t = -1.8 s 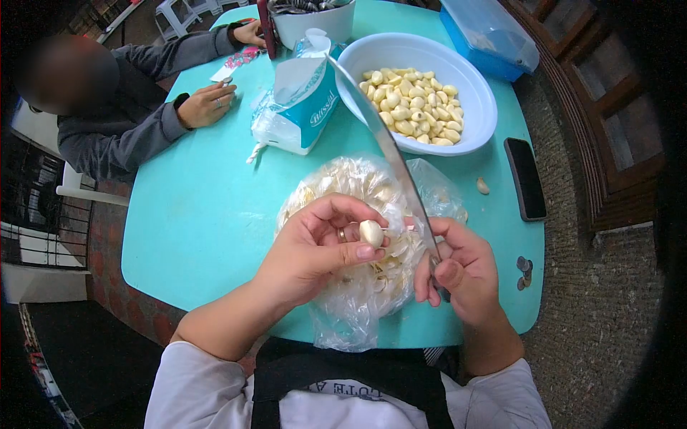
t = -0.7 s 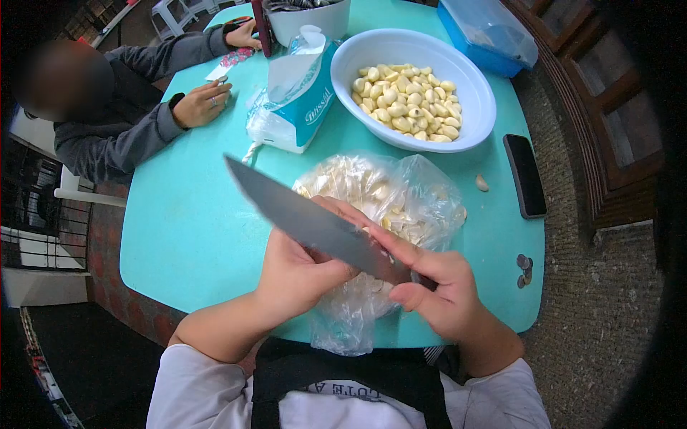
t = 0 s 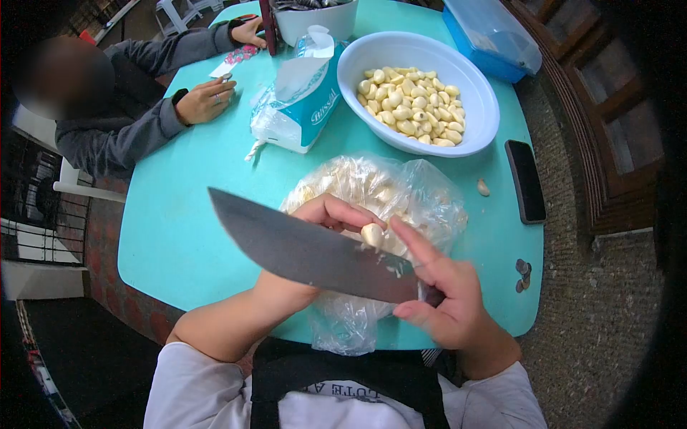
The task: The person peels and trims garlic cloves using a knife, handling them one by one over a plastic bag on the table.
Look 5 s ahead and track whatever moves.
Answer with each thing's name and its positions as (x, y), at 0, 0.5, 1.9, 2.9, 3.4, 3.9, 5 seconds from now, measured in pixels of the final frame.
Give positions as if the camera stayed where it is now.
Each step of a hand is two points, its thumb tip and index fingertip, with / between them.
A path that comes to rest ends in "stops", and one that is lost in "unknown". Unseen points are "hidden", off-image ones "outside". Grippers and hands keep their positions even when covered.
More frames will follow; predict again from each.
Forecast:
large kitchen knife: (322, 257) (326, 246) (329, 252) (335, 222) (397, 161) (383, 229) (379, 194)
left hand: (366, 251)/(361, 222) (370, 251)/(359, 224) (370, 252)/(371, 223) (366, 250)/(367, 215) (367, 248)/(377, 213) (381, 255)/(382, 226) (372, 260)/(373, 228)
right hand: (401, 297)/(405, 222) (388, 301)/(385, 228) (386, 302)/(399, 221) (391, 282)/(392, 217) (444, 255)/(407, 225) (394, 301)/(400, 233) (409, 276)/(396, 236)

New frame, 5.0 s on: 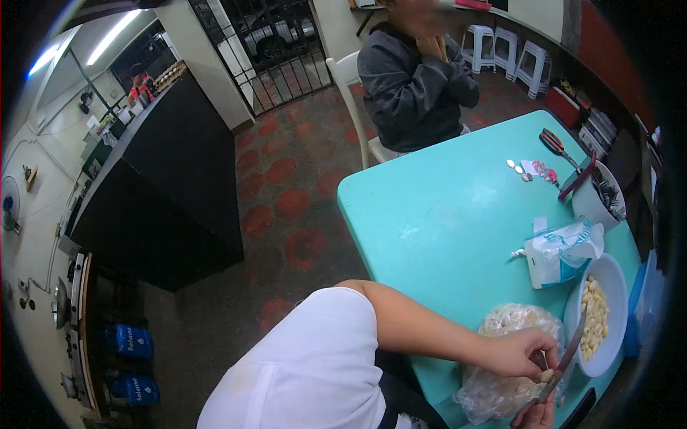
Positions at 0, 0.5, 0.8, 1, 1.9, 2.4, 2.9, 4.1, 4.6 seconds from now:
large kitchen knife: (567, 356) (583, 362) (576, 362) (573, 367) (552, 372) (547, 367) (541, 358) (559, 382) (591, 373)
pale garlic clove: (547, 375) (550, 371) (555, 361) (551, 368) (545, 375) (550, 372) hidden (552, 373) (540, 394)
left hand: (535, 381)/(551, 367) (544, 374)/(558, 364) (550, 365)/(564, 353) (546, 370)/(562, 360) (536, 383)/(552, 369) (534, 379)/(551, 366) (536, 375)/(551, 363) (548, 374)/(558, 363) (530, 405)/(546, 385)
right hand: (539, 401)/(547, 380) (554, 402)/(535, 416) (551, 405)/(541, 402) (548, 408)/(550, 395) (532, 404)/(559, 377) (524, 402)/(545, 380) (525, 402)/(557, 376) (542, 405)/(561, 391) (536, 392)/(578, 378)

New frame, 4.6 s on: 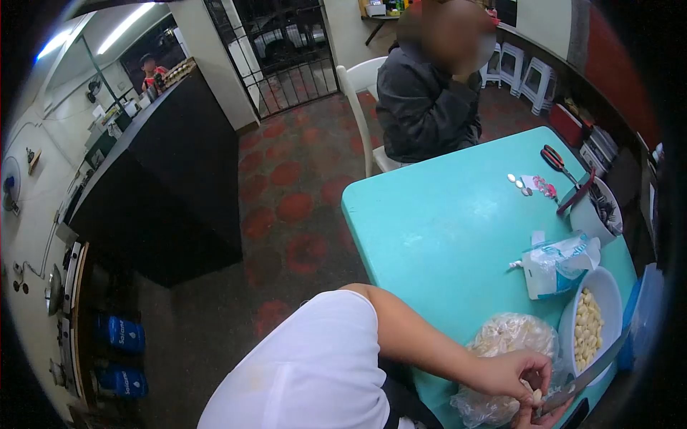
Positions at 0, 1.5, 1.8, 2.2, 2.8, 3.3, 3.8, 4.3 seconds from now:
large kitchen knife: (585, 378) hidden hidden (527, 416) outside (599, 380) (590, 396) hidden
pale garlic clove: (536, 397) (547, 388) (506, 427) outside outside (557, 426) hidden hidden
left hand: (526, 407)/(542, 389) (536, 397)/(547, 392) outside outside outside (562, 418)/(566, 419) (617, 322)/(612, 311) (569, 421)/(569, 419)
right hand: (531, 396)/(572, 384) outside outside outside outside unknown

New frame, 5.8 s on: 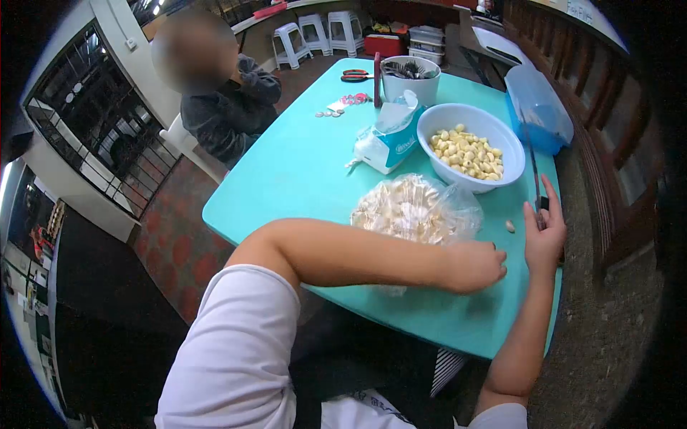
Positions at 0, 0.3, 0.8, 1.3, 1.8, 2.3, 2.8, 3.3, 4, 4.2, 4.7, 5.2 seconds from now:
large kitchen knife: (534, 172) (532, 174) (489, 180) (491, 163) (415, 166) (387, 205) (384, 214) (386, 211) (390, 193) (385, 202) (397, 188) (412, 173)
yellowish garlic clove: hidden hidden hidden (434, 228) (429, 216) (424, 205) (424, 212) (423, 209) stops
left hand: (483, 277)/(485, 270) (424, 282)/(433, 279) (421, 246)/(434, 239) (435, 238)/(440, 229) (418, 192)/(423, 183) (416, 203)/(418, 194) (423, 210)/(417, 198) (418, 208)/(415, 196) (417, 203)/(415, 197) (417, 198)/(416, 194) (412, 189)/(412, 191) (428, 201)/(427, 180)
right hand: (531, 208)/(545, 179) (533, 213)/(543, 178) (506, 229)/(507, 185) (485, 219)/(495, 185) (435, 212)/(457, 172) (419, 240)/(441, 186) (425, 243)/(435, 196) (426, 242)/(434, 196) (425, 234)/(438, 190) (424, 242)/(437, 199) (430, 229)/(440, 192) (438, 219)/(439, 195)

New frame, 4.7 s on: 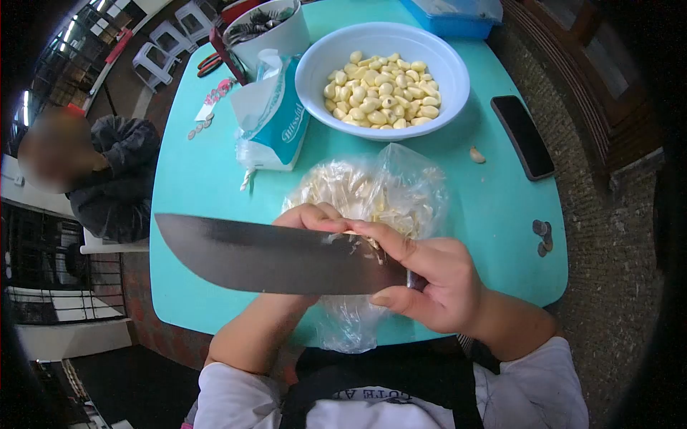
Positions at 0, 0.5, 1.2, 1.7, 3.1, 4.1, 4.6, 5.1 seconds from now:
large kitchen knife: (295, 261) (307, 211) (392, 156) (324, 231) (325, 196) (336, 173) (326, 211) (306, 272)
yellowish garlic clove: (353, 233) (356, 236) (361, 241) (325, 201) (349, 238) (357, 233) (354, 233) (350, 233)
left hand: (320, 235)/(324, 229) (355, 241)/(338, 196) (354, 253)/(360, 218) (317, 212)/(311, 185) (345, 244)/(340, 210) (352, 253)/(358, 216) (337, 233)/(341, 203) (323, 236)/(330, 222)
right hand: (377, 296)/(368, 221) (383, 277)/(368, 217) (428, 223)/(406, 184) (400, 280)/(390, 215) (395, 272)/(371, 224) (406, 251)/(390, 201) (395, 270)/(411, 211) (378, 309)/(378, 225)

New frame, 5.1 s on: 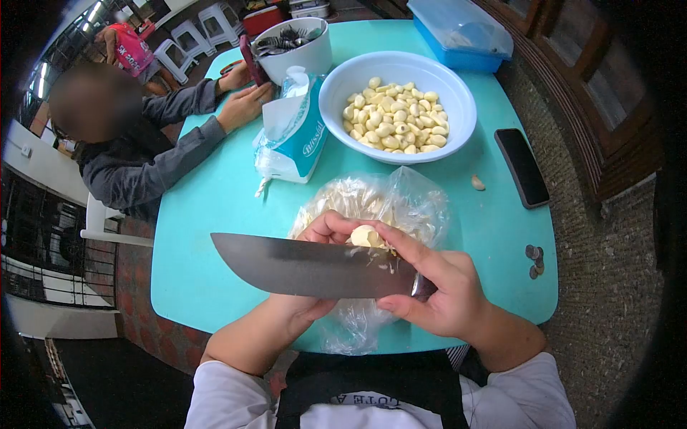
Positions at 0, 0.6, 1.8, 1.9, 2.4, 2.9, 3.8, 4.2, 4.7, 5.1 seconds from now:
large kitchen knife: (324, 269) (353, 197) (332, 223) (343, 209) (324, 265) (324, 252) (319, 270) (323, 255) (345, 201) (349, 193)
left hand: (344, 238)/(349, 228) (353, 243)/(342, 219) (362, 249)/(345, 221) (361, 248)/(344, 222) (348, 255)/(340, 231) (358, 258)/(342, 233) (357, 251)/(351, 224) (358, 253)/(350, 227) (351, 245)/(356, 218) (352, 246)/(359, 216)
right hand: (386, 307)/(391, 233) (412, 260)/(408, 233) (401, 276)/(388, 230) (406, 269)/(389, 226) (383, 300)/(386, 221) (383, 297)/(381, 225) (388, 304)/(387, 224) (386, 297)/(383, 225) (411, 270)/(384, 239) (408, 264)/(388, 223)

